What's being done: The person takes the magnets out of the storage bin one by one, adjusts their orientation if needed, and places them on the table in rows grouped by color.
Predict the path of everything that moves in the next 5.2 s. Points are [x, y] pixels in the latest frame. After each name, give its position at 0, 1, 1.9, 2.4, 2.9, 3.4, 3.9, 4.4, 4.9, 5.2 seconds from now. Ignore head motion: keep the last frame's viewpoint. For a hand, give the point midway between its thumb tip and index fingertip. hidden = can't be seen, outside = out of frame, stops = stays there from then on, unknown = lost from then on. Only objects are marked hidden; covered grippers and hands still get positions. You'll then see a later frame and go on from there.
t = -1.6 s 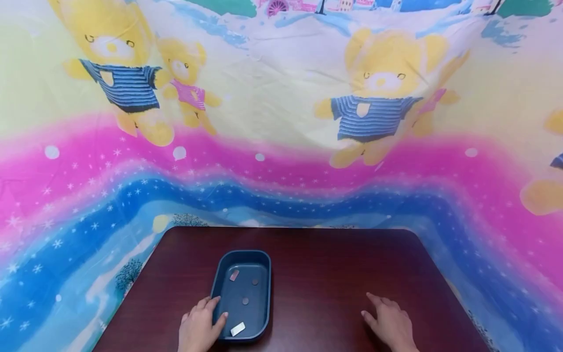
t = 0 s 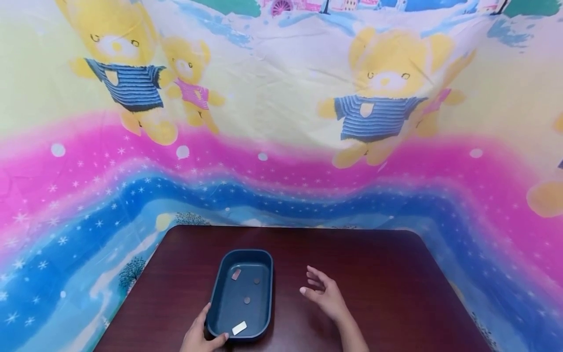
rectangular silver magnet: [236, 274] [236, 274] [236, 274] [236, 274] [236, 274] [234, 277] [232, 286] [230, 289] stops
right hand: [307, 279] [257, 271] [241, 275] [238, 282] [239, 281] [237, 281] [238, 286] [235, 294] stops

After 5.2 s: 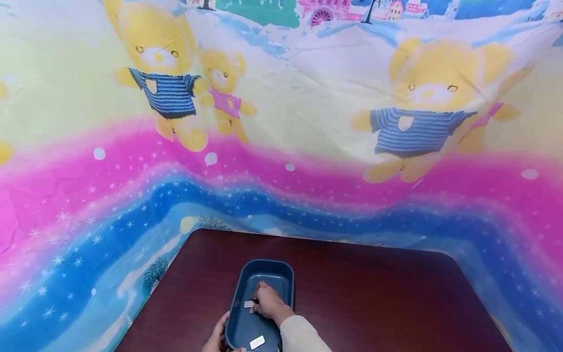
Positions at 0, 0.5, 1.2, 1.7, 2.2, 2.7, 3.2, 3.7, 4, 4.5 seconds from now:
rectangular silver magnet: [249, 304] [252, 306] [250, 302] [253, 300] [260, 299] [278, 297] [298, 294] [316, 297] [320, 298] [323, 297]
right hand: [254, 307] [257, 310] [254, 307] [256, 305] [263, 305] [281, 303] [303, 300] [320, 302] [325, 303] [328, 302]

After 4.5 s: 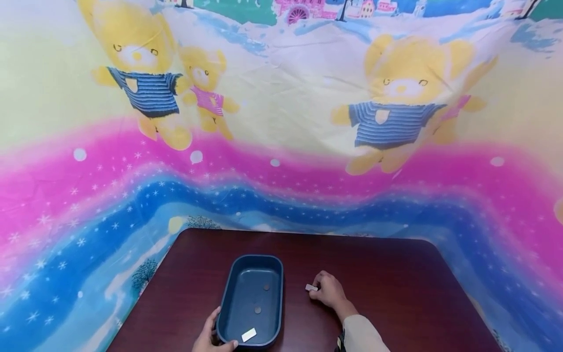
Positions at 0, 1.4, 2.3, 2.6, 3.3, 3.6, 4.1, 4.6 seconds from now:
right hand: [316, 292] [314, 287] [303, 288] [299, 291] [277, 293] [264, 299] [256, 315] [252, 319]

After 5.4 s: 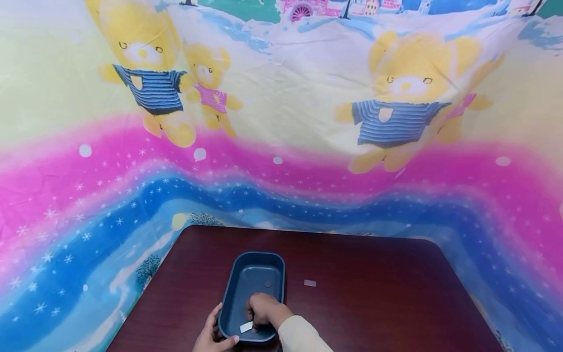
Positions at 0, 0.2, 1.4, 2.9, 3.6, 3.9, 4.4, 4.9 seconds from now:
rectangular silver magnet: [246, 327] [245, 327] [240, 323] [241, 314] [252, 307] [266, 301] [282, 296] [299, 291]
right hand: [253, 328] [251, 330] [248, 327] [245, 319] [257, 312] [271, 305] [287, 301] [305, 295]

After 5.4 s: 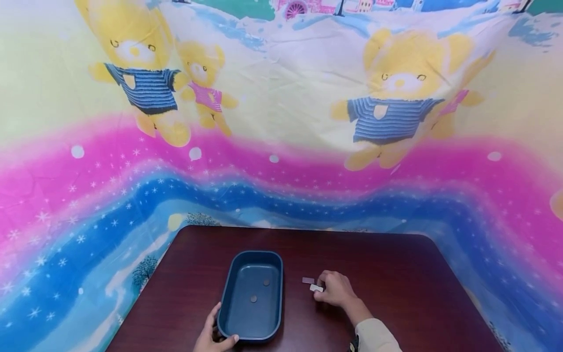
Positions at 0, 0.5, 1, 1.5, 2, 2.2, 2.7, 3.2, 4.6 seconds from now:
rectangular silver magnet: [317, 288] [333, 287] [345, 286] stops
right hand: [322, 292] [340, 292] [351, 291] [355, 287] [356, 281] [352, 284] [341, 286] [325, 285] [276, 280]

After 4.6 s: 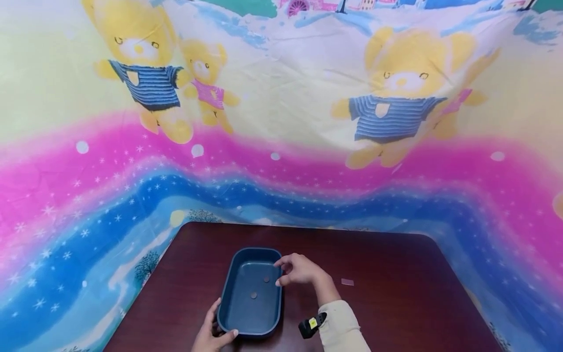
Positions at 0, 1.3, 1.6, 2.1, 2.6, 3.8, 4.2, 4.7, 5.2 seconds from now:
small round silver magnet: [266, 280] hidden hidden hidden hidden hidden [250, 275] [252, 277] [266, 283]
right hand: [277, 277] [261, 282] [261, 282] [264, 271] [263, 280] [260, 283] [252, 277] [254, 278] [268, 285]

